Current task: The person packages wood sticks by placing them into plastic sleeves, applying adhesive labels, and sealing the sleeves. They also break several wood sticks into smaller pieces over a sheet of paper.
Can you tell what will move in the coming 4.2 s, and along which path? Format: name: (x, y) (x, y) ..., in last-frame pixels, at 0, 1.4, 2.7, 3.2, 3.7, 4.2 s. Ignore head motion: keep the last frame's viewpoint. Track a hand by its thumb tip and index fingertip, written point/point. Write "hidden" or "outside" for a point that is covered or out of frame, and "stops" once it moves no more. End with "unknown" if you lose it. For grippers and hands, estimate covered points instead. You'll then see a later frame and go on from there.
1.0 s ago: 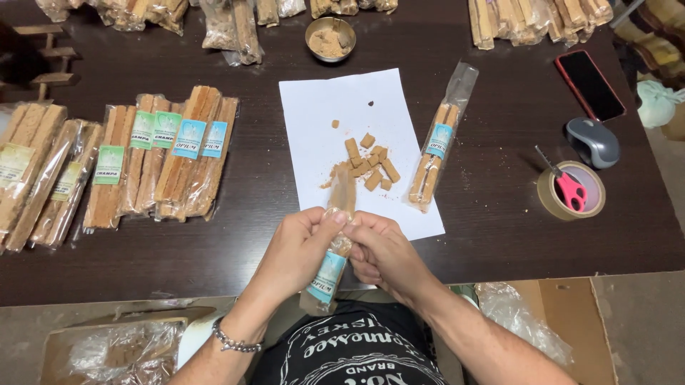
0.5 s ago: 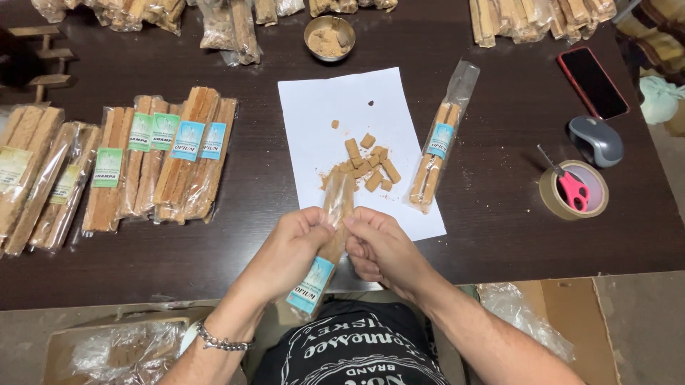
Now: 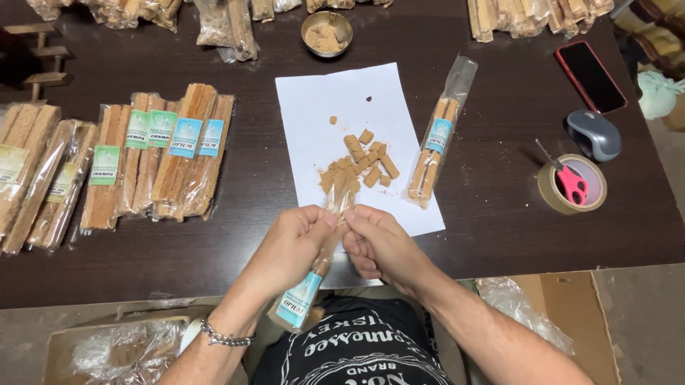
nearly empty clear plastic sleeve with blue label: (318, 257) (257, 256) (278, 111) stops
blue-labeled plastic sleeve of wood sticks: (441, 132) (441, 132) (454, 115) (479, 74) (439, 61) (381, 178)
left hand: (331, 218)/(338, 243) (269, 223)/(288, 219) (435, 81)/(414, 63) (510, 29)/outside outside (270, 142)/(269, 137)
right hand: (345, 210)/(346, 238) (362, 243)/(353, 234) (449, 136)/(469, 96) (472, 132)/(436, 111) (432, 131)/(422, 112) (433, 209)/(414, 183)

